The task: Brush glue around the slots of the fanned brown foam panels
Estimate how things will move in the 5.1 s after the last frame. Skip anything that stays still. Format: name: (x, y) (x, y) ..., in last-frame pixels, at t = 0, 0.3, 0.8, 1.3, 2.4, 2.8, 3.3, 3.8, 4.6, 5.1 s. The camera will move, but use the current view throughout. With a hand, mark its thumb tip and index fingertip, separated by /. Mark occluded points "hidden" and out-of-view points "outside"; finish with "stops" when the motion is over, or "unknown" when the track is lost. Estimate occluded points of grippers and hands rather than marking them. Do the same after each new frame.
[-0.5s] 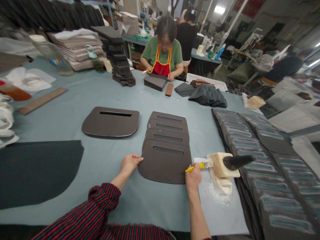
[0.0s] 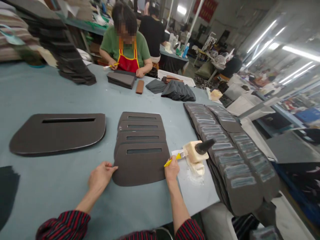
yellow-handled glue brush: (174, 159) (174, 158) (174, 158) (175, 157) (169, 151) (168, 151) (169, 150) (168, 150) (168, 150) (163, 154)
dark green fabric piece: (7, 193) (7, 193) (7, 193) (7, 193) (7, 193) (7, 193) (7, 193) (7, 193) (7, 193) outside
left hand: (116, 166)/(111, 168) (117, 166)/(111, 168) (116, 166)/(111, 168) (116, 168)/(112, 168) (120, 154)/(119, 147) (121, 154)/(118, 146) (118, 148)/(116, 146) (117, 148)/(117, 146) (118, 145)/(117, 146) outside
right hand: (171, 161)/(170, 159) (172, 162)/(170, 159) (171, 161)/(170, 159) (170, 159)/(170, 158) (160, 153)/(162, 152) (161, 152)/(162, 153) (160, 152)/(162, 152) (159, 152)/(162, 152) (159, 151)/(161, 152) (150, 155)/(155, 154)

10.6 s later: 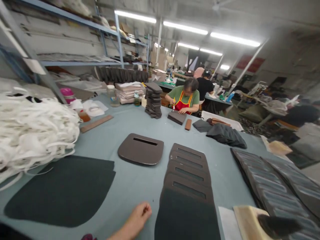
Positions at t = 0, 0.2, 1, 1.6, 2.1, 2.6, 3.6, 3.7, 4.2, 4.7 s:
yellow-handled glue brush: hidden (202, 194) (159, 140) (127, 132) (163, 139) (153, 154) (134, 137) (134, 137) (134, 134) (165, 149)
left hand: (153, 209)/(150, 215) (137, 177)/(139, 177) (125, 149)/(125, 145) (138, 161)/(140, 155) (134, 162)/(139, 156) (134, 153)/(137, 152) (132, 155)/(136, 151) (132, 155)/(136, 151) (132, 155)/(136, 151) (142, 152)/(144, 150)

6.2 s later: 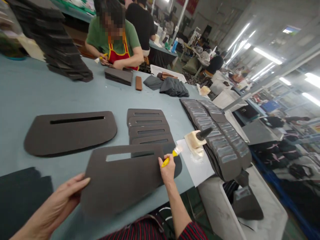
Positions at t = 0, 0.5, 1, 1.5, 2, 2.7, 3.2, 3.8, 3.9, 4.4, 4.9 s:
yellow-handled glue brush: (171, 157) (189, 156) (185, 152) stops
slotted brown foam panel: (125, 179) (161, 170) (160, 167) (159, 166) (160, 165) (159, 167) (157, 166) stops
left hand: (92, 177)/(96, 174) (142, 174)/(134, 174) (140, 171)/(134, 171) (139, 171)/(134, 170) (137, 171)/(134, 171) (137, 172)/(133, 171) (137, 171)/(132, 171) (136, 169)/(133, 168) stops
right hand: (161, 158)/(165, 158) (183, 157)/(183, 158) (180, 154)/(180, 154) stops

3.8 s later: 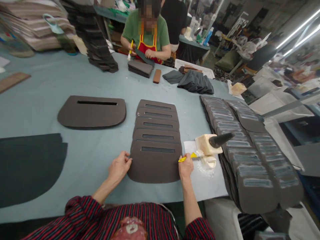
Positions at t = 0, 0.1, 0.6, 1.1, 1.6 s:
left hand: (130, 159)/(129, 157) (130, 159)/(129, 156) (130, 159)/(129, 157) (131, 159)/(129, 157) (110, 156)/(105, 154)

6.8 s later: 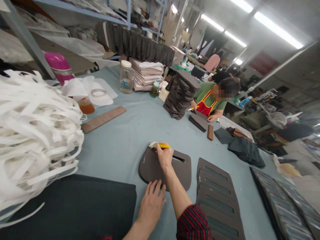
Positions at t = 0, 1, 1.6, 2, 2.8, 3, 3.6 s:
yellow-handled glue brush: (159, 145) hidden (151, 172) (162, 188) (180, 163) (165, 156) (168, 153)
left hand: (161, 196)/(165, 185) (163, 197)/(166, 185) (152, 198)/(158, 190) (140, 174)/(146, 163) (164, 182)/(166, 173) stops

